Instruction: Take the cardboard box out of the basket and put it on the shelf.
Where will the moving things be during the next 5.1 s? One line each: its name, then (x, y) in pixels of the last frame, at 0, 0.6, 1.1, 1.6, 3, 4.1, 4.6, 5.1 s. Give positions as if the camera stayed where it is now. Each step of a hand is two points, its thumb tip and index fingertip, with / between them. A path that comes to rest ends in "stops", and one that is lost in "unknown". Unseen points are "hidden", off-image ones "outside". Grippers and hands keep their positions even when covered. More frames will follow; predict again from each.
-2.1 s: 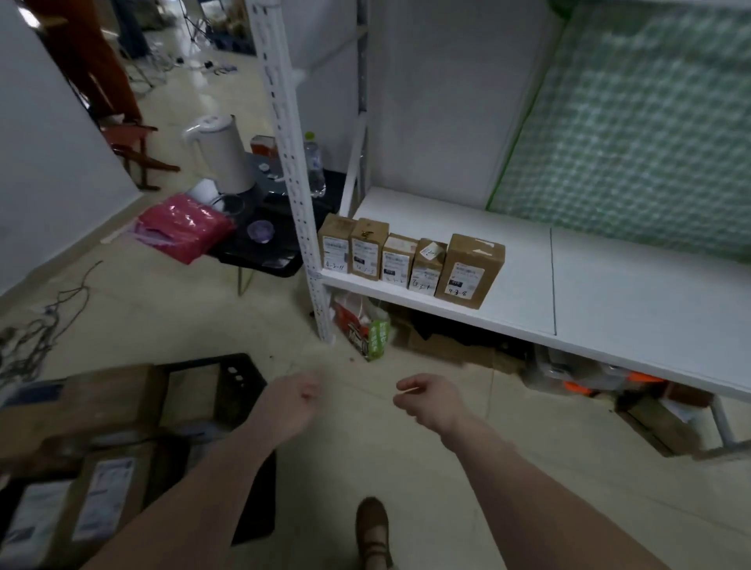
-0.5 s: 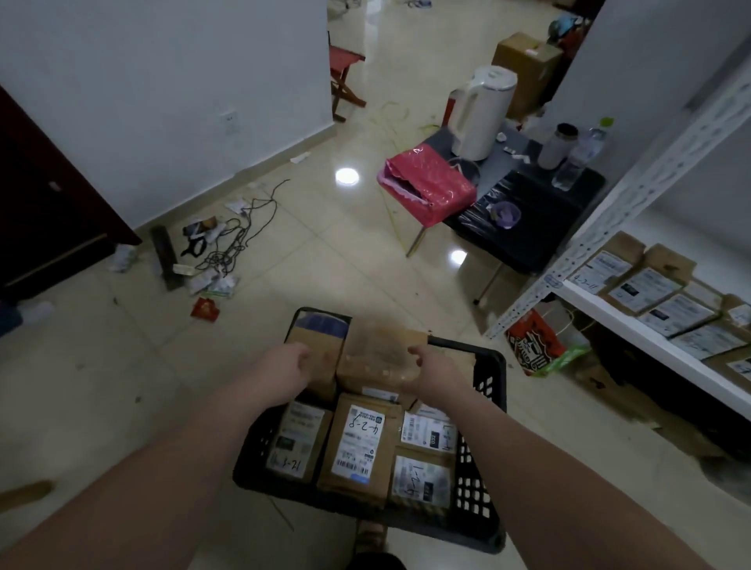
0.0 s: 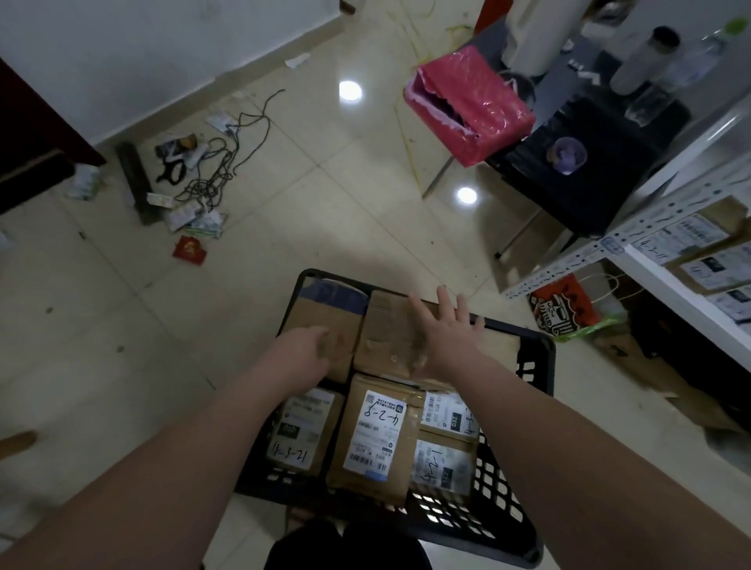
large brown cardboard box labeled 4-3-24: (399, 337) (409, 347) (513, 320) outside hidden hidden outside outside
left hand: (328, 357)/(324, 320) (332, 342)/(336, 308) (432, 377)/(416, 258) (686, 110)/(554, 145) unknown
right hand: (409, 374)/(413, 289) (428, 399)/(421, 290) (553, 368)/(579, 184) unknown

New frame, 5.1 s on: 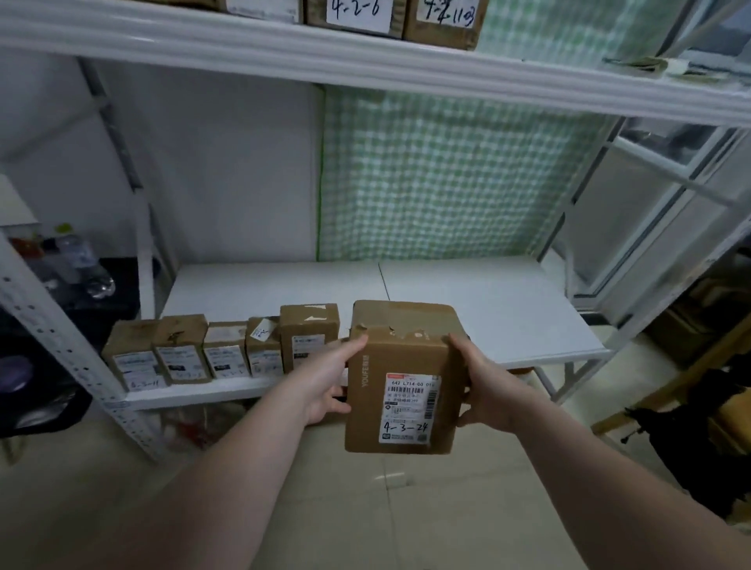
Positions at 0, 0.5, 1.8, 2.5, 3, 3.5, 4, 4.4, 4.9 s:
large brown cardboard box labeled 4-3-24: (405, 378) (414, 328) (375, 327) stops
left hand: (370, 335)/(365, 344) (384, 328)/(377, 326) (378, 386)/(357, 363) (368, 391)/(355, 362) (352, 407)/(341, 402) (297, 470)/(284, 463) outside unknown
right hand: (447, 334)/(434, 355) (432, 323)/(426, 333) (381, 366)/(383, 355) (386, 362)/(383, 351) (389, 383)/(391, 380) (348, 435)/(339, 430) outside outside outside

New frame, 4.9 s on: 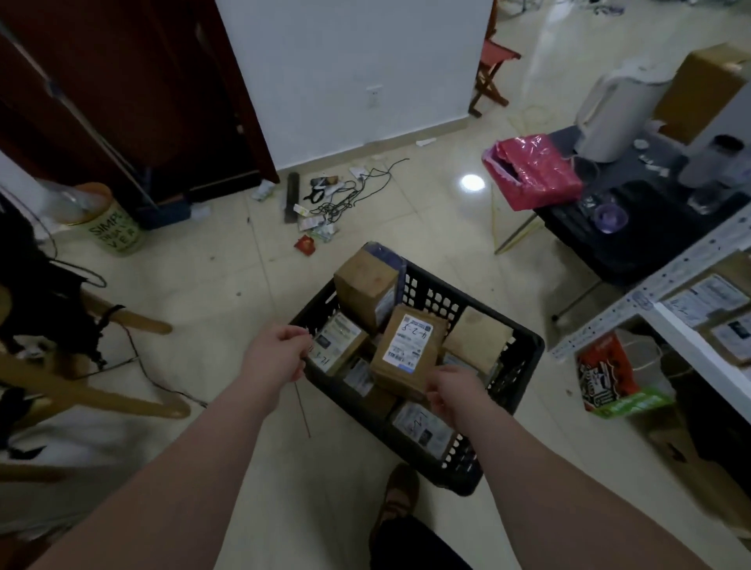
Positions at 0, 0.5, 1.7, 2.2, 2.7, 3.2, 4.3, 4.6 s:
cardboard box with blue tape labeled 4-3-9: (370, 283) (370, 283) (388, 202) (502, 124) (661, 203) outside hidden hidden
left hand: (306, 339)/(309, 334) (347, 281)/(338, 269) (367, 176)/(359, 166) (425, 66)/(448, 77) (632, 158)/(626, 201) outside unknown
right hand: (429, 388)/(423, 379) (436, 323)/(432, 320) (432, 274)/(438, 284) (605, 77)/(566, 125) (747, 233)/(733, 269) outside unknown

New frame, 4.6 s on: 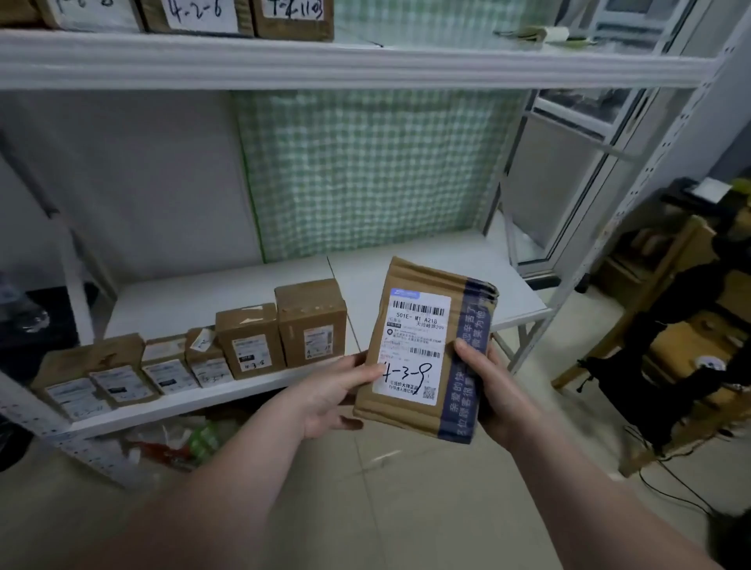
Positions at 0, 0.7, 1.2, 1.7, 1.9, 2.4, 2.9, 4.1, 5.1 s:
cardboard box with blue tape labeled 4-3-9: (426, 350) (429, 294) (393, 316) (378, 321) (377, 320) (372, 313) (371, 310) (366, 318) (366, 318)
left hand: (389, 368)/(389, 358) (412, 326)/(400, 314) (379, 346)/(373, 327) (361, 370)/(355, 362) (364, 381)/(355, 360) (367, 376)/(353, 351) (367, 376)/(350, 351) (366, 381)/(351, 355) (251, 509)/(255, 508)
right hand: (446, 350)/(447, 337) (434, 301)/(427, 300) (393, 331)/(396, 305) (376, 352)/(389, 322) (375, 351)/(388, 322) (375, 342)/(383, 318) (374, 339)/(382, 317) (389, 347)/(387, 338) (344, 408)/(348, 424)

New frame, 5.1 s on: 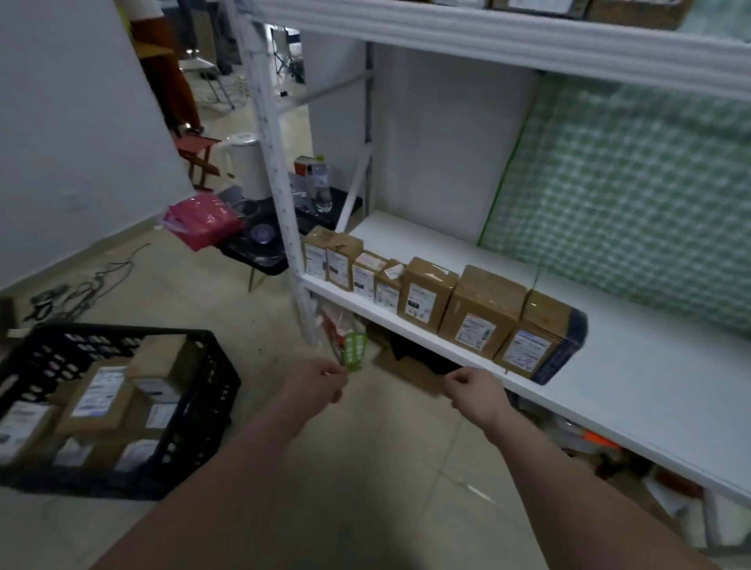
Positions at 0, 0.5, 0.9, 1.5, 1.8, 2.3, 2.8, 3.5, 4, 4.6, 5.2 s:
small cardboard box labeled 4-3-11: (163, 367) (163, 367) (163, 367) (163, 367) (170, 356) (176, 366) (130, 307) (88, 274) (113, 287) (173, 369) (301, 560)
left hand: (344, 379)/(346, 380) outside outside (13, 372)/(5, 384) (66, 381)/(62, 384) (76, 366)/(86, 366) (58, 286)/(72, 298) (17, 246)/(32, 270) (30, 268)/(49, 300) (58, 316)/(121, 350) (186, 562)/(301, 463)
right hand: (446, 378)/(441, 393) (89, 447)/(107, 439) (73, 422)/(92, 410) (111, 353)/(161, 336) (113, 363)/(175, 338) (131, 366)/(181, 333) (98, 286)/(129, 299) (105, 257)/(129, 274) (26, 252)/(130, 263) (88, 359)/(196, 346) outside/(306, 517)

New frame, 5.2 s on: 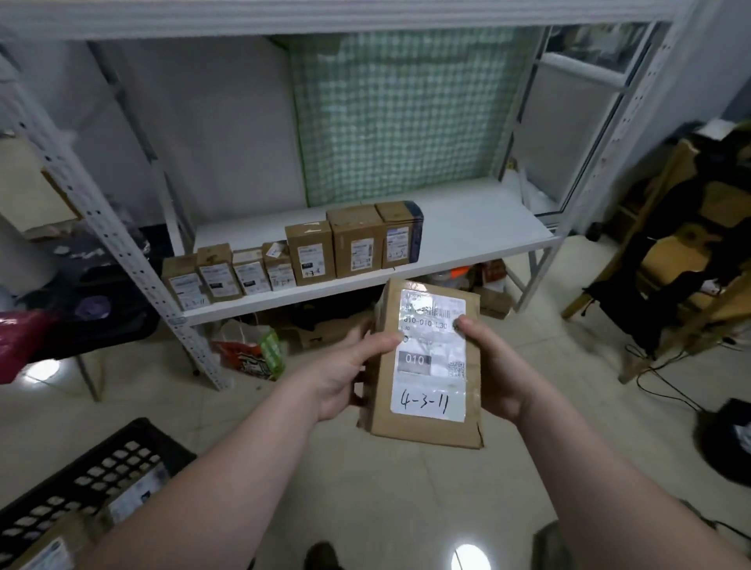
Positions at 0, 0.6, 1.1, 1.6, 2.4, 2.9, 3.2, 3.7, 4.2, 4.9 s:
small cardboard box labeled 4-3-11: (425, 362) (435, 255) (459, 216) (493, 201) (450, 229) (439, 233) (432, 233) stops
left hand: (410, 343)/(384, 320) (447, 262)/(411, 214) (469, 226)/(454, 183) (499, 206)/(476, 179) (441, 245)/(438, 236) (423, 268)/(420, 266) (423, 265)/(419, 262) (422, 266)/(418, 263) (424, 266)/(419, 261) (423, 267)/(419, 267)
right hand: (445, 323)/(415, 330) (436, 225)/(467, 228) (458, 202)/(480, 205) (486, 199)/(501, 188) (446, 240)/(465, 216) (442, 253)/(447, 237) (435, 253)/(439, 236) (434, 252)/(436, 239) (435, 253)/(436, 240) (446, 261)/(445, 244)

